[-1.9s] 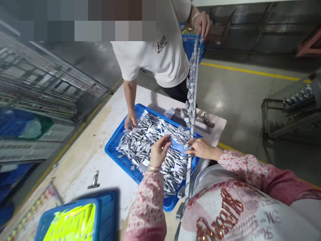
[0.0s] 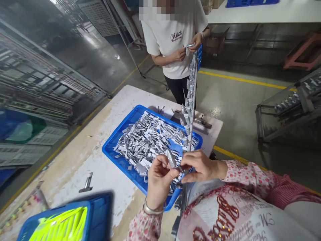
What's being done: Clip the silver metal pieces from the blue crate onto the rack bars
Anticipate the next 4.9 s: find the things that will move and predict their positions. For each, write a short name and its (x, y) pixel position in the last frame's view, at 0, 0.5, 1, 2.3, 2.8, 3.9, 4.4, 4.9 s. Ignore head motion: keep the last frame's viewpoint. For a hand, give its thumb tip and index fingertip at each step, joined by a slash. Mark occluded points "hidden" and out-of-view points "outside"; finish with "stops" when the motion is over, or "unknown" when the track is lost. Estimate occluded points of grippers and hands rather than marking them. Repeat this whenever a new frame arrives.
long metal rack bar with clips: (191, 130) (191, 128) (191, 129) (189, 141) (192, 139) (190, 138) (191, 136) (191, 135)
silver metal piece: (171, 159) (162, 153) (173, 149) hidden hidden hidden hidden hidden
silver metal piece: hidden hidden hidden hidden (183, 181) (163, 163) (180, 166) hidden
left hand: (179, 169)/(168, 168) (168, 158)/(167, 153) (175, 154)/(175, 149) (176, 167)/(176, 166) (169, 197)/(161, 197) (172, 167)/(166, 163) (182, 169)/(179, 166) (172, 168)/(173, 164)
right hand: (181, 179)/(184, 170) (185, 159)/(186, 152) (182, 158)/(185, 156) (196, 157)/(193, 154) (189, 189)/(180, 177) (178, 171)/(183, 164) (182, 169)/(185, 166) (184, 173)/(185, 166)

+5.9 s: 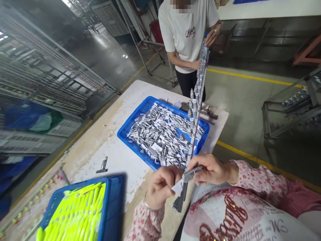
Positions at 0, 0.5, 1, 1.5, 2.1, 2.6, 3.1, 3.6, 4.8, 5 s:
long metal rack bar with clips: (196, 125) (195, 124) (194, 126) (195, 126) (198, 122) (199, 122) (198, 123) (198, 123) (193, 138) (195, 131)
silver metal piece: (191, 174) (183, 161) (165, 152) (176, 152) (184, 156) hidden hidden hidden hidden hidden
silver metal piece: hidden hidden hidden hidden hidden hidden hidden hidden (176, 194) (149, 174)
left hand: (172, 187)/(169, 185) (179, 165)/(181, 160) (173, 156)/(170, 153) (177, 155)/(178, 153) (182, 157)/(185, 154) (174, 151)/(176, 146) (184, 156)/(182, 153) (176, 153)/(176, 153) (174, 206)/(169, 196) (162, 181)/(156, 172)
right hand: (194, 177)/(186, 171) (184, 164)/(182, 159) (179, 162)/(183, 154) (183, 159)/(186, 157) (186, 161)/(190, 159) (187, 163)/(191, 158) (190, 163)/(192, 157) (192, 162)/(192, 156) (182, 193)/(175, 181) (184, 175)/(184, 163)

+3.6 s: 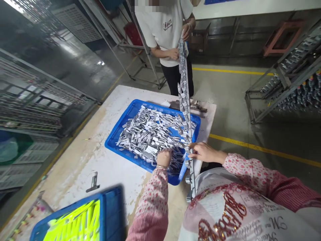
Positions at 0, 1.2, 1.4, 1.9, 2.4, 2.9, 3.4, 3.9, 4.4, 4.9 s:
long metal rack bar with clips: (189, 117) (184, 129) (185, 124) (187, 121) (187, 120) (187, 121) (189, 121) (192, 123) (194, 132) (193, 138)
silver metal piece: hidden (175, 185) (145, 173) (164, 159) (177, 161) hidden hidden hidden hidden hidden
silver metal piece: hidden hidden hidden hidden hidden hidden hidden (171, 169) (201, 209) (193, 215)
left hand: (172, 152)/(172, 152) (175, 196)/(169, 190) (160, 177)/(152, 170) (170, 162)/(166, 157) (173, 162)/(174, 155) (164, 160)/(167, 156) (166, 158)/(165, 157) (162, 176)/(161, 176) (197, 238)/(194, 237) outside/(191, 218)
right hand: (188, 156)/(187, 150) (180, 182)/(172, 173) (181, 167)/(180, 156) (179, 165)/(183, 161) (181, 169)/(184, 162) (187, 168)/(190, 162) (191, 167)/(190, 160) (196, 182)/(189, 162) (203, 198)/(195, 202) (196, 218)/(183, 209)

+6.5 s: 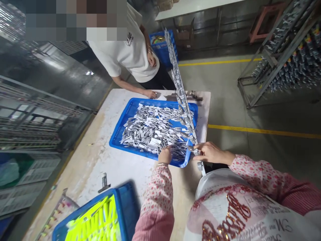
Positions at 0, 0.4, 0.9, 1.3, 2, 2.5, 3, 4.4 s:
silver metal piece: hidden (170, 151) (199, 192) (200, 176) (172, 167) (181, 166) (188, 167) (187, 145)
left hand: (171, 151)/(173, 146) (169, 150)/(170, 150) (189, 206)/(188, 204) (194, 185)/(197, 172) (178, 169)/(174, 167) (185, 168)/(182, 166) (190, 169)/(189, 166) (188, 151)/(187, 144)
right hand: (193, 159)/(193, 153) (199, 156)/(196, 148) (204, 192)/(196, 187) (201, 179)/(199, 174) (186, 171)/(188, 165) (188, 170)/(190, 165) (191, 169)/(194, 165) (193, 157)/(193, 150)

